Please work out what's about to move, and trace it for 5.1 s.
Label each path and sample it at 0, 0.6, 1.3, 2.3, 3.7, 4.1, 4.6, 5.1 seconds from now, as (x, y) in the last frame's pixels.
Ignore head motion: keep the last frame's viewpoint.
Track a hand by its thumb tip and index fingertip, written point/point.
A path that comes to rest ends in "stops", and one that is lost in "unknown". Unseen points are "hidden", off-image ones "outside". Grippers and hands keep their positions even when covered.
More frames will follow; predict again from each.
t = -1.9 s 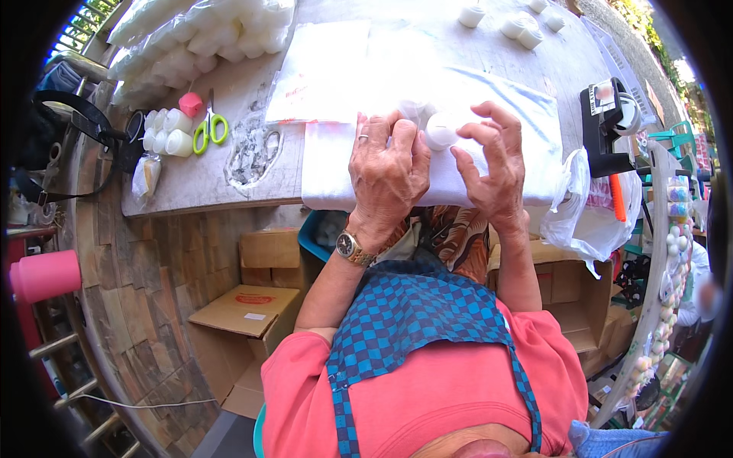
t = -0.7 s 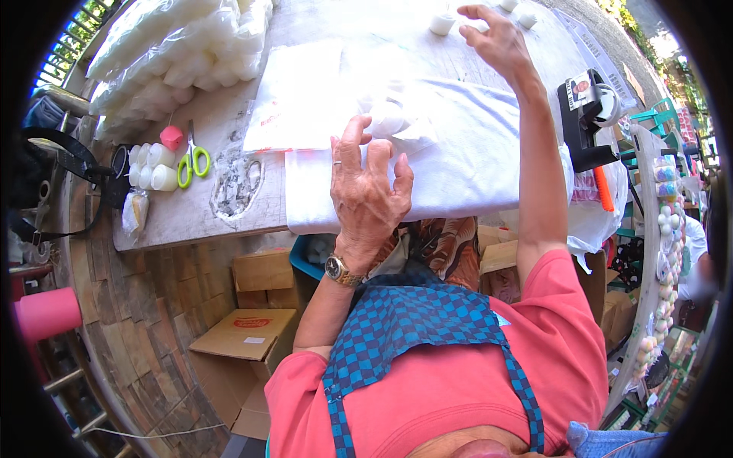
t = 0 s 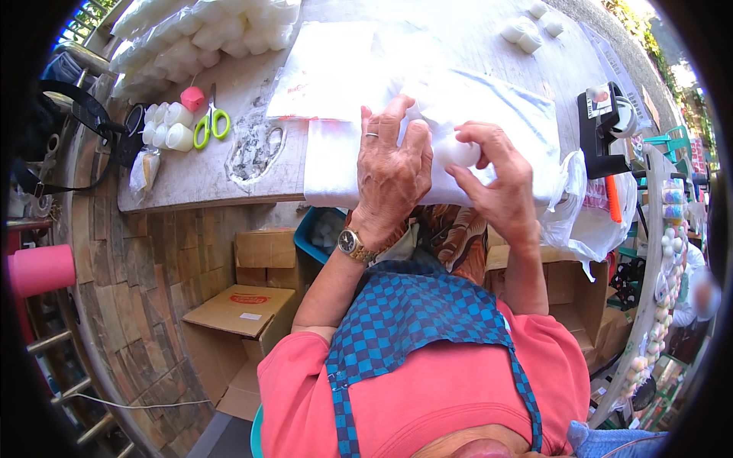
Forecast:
clear plastic bag of white candles: (421, 105) (425, 101) (434, 111) (423, 108) (408, 118) (412, 109) (429, 117) (437, 115)
small white candle: (458, 151) (453, 123) hidden (445, 135) hidden hidden hidden hidden
small white candle: (529, 42) (529, 42) (529, 42) (481, 188) (414, 135) (407, 126) hidden hidden
left hand: (422, 134)/(420, 131) (425, 136)/(426, 130) (422, 151)/(418, 147) (414, 158)/(412, 155) (412, 160)/(404, 160) (406, 159)/(404, 161) (433, 157)/(423, 101) (430, 139)/(443, 107)
right hand: (456, 166)/(462, 136) (436, 123)/(459, 109) (463, 140)/(475, 140) (481, 202)/(489, 162) (427, 153)/(418, 124) (422, 129)/(425, 120) (451, 142)/(467, 115) (448, 149)/(454, 155)

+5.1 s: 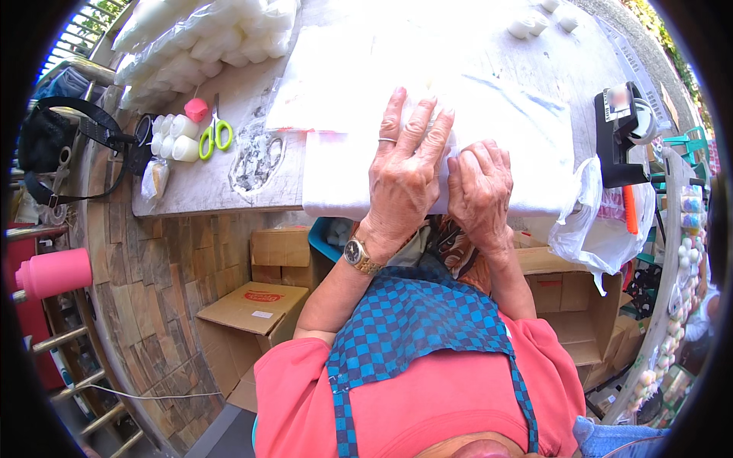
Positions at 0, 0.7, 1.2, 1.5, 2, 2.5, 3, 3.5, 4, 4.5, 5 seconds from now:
clear plastic bag of white candles: (441, 120) (427, 121) (415, 124) (455, 114) (471, 117) (496, 142) (503, 150) (503, 155) (497, 155) (491, 165) (493, 163)
left hand: (435, 146)/(447, 112) (405, 143)/(382, 141) (388, 154)/(383, 160) (431, 130)/(405, 161) (455, 161)/(435, 117) (491, 188)/(463, 130) (490, 189)/(476, 128) (490, 190)/(482, 125) (480, 198)/(466, 131) (468, 206)/(453, 134) (468, 200)/(462, 127)
right hand: (452, 156)/(459, 163) (431, 148)/(455, 148) (432, 151)/(443, 162) (485, 119)/(489, 130) (484, 69)/(498, 93) (589, 103)/(532, 73) (542, 184)/(517, 132) (536, 204)/(506, 138) (557, 225)/(535, 122) (550, 232)/(511, 131) (500, 234)/(488, 138)

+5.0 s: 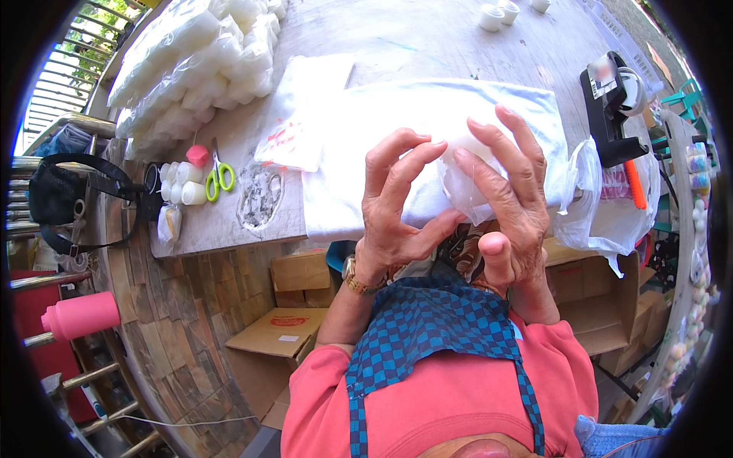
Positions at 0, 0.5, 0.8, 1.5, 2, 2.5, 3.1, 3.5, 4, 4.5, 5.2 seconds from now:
clear plastic bag of white candles: (472, 174) (469, 172) (471, 168) (477, 170) (482, 160) (477, 163) (482, 153) (487, 153) (484, 148) (486, 144) (470, 154)
left hand: (459, 211)/(438, 143) (461, 206)/(459, 137) (457, 202)/(474, 137) (464, 198)/(486, 141) (469, 196)/(488, 142) (470, 195)/(488, 141) (481, 193)/(477, 160) (480, 191)/(473, 179) (477, 180)/(472, 181) (484, 177)/(479, 164) (466, 189)/(466, 181)
right hand: (480, 247)/(463, 150) (466, 256)/(457, 171) (484, 238)/(491, 184) (477, 211)/(481, 197) (481, 201)/(487, 162) (475, 196)/(482, 185) (483, 187)/(490, 183) (491, 181)/(503, 181) (493, 171)/(505, 179) (494, 167)/(502, 173) (484, 170)/(492, 176)

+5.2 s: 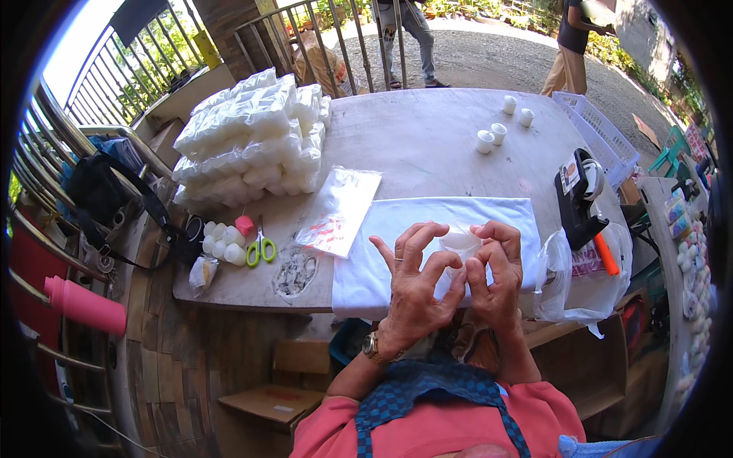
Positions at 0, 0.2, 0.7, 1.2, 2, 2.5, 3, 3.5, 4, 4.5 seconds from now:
left hand: (457, 274)/(456, 266) (457, 274)/(454, 261) (459, 272)/(452, 259) (459, 267)/(450, 256) (465, 266)/(452, 255) (453, 261)/(445, 252) (454, 261)/(452, 233) (461, 266)/(463, 232) (461, 264)/(464, 230) (463, 263)/(463, 226)
right hand: (469, 259)/(474, 263) (469, 259)/(473, 262) (471, 256)/(472, 259) (468, 254)/(468, 257) (475, 251)/(473, 257) (479, 247)/(481, 237) (476, 221)/(468, 208) (461, 210)/(458, 213) (469, 212)/(464, 212) (466, 213)/(463, 214)

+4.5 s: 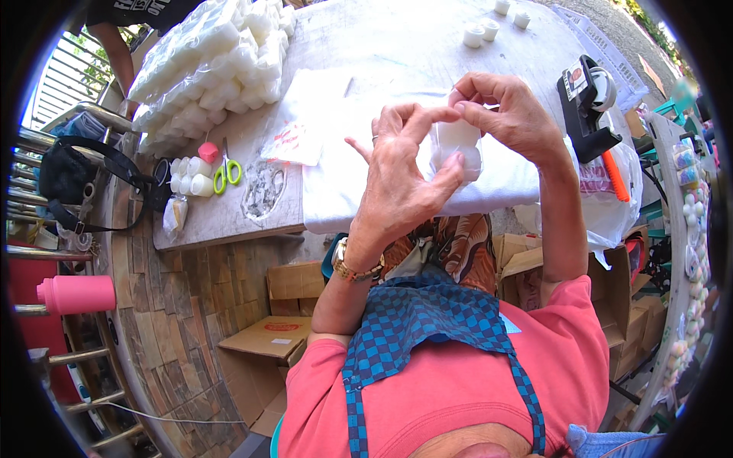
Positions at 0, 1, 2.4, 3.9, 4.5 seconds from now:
clear plastic bag of white candles: (456, 147) (453, 146) (436, 153) (443, 145) (443, 144)
left hand: (452, 163)/(450, 118) (457, 161)/(441, 105) (424, 155)/(410, 116) (440, 142)/(419, 104) (438, 142)/(417, 104)
right hand: (454, 104)/(450, 106) (459, 111)/(457, 106) (603, 130)/(602, 125) (611, 193)/(605, 165) (604, 201)/(601, 167)

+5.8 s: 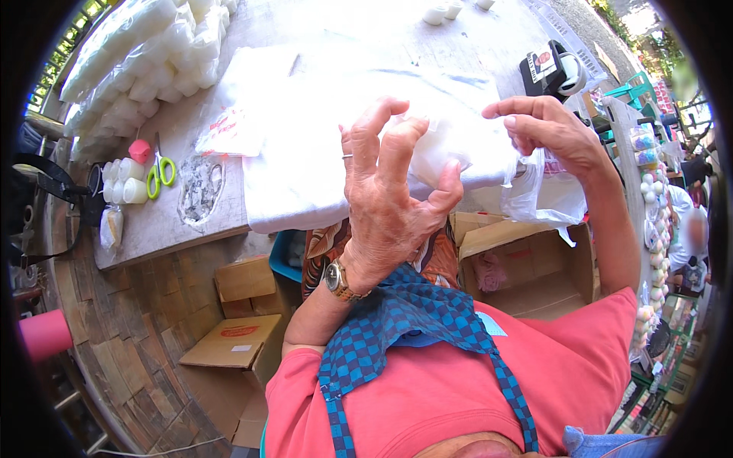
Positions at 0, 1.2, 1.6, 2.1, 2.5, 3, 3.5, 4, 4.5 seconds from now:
clear plastic bag of white candles: (449, 147) (443, 163) (448, 165) (452, 158) (439, 149) (432, 140) (422, 135) (413, 129) (419, 133)
strip of clear tape: hidden (478, 134) hidden hidden hidden (456, 182) hidden hidden hidden
left hand: (436, 165)/(419, 118) (465, 182)/(445, 142) (463, 178)/(441, 138) (458, 178)/(435, 131) (447, 171)/(428, 115) (436, 162)/(416, 104) (437, 162)/(402, 93) (428, 151)/(399, 78) (403, 86)/(376, 81)
right hand: (506, 125)/(487, 119) (511, 138)/(454, 125) (510, 153)/(457, 139) (498, 192)/(493, 136) (488, 203)/(508, 172) (469, 199)/(492, 180) (438, 168)/(464, 163) (413, 158)/(431, 164) (418, 188)/(451, 142)

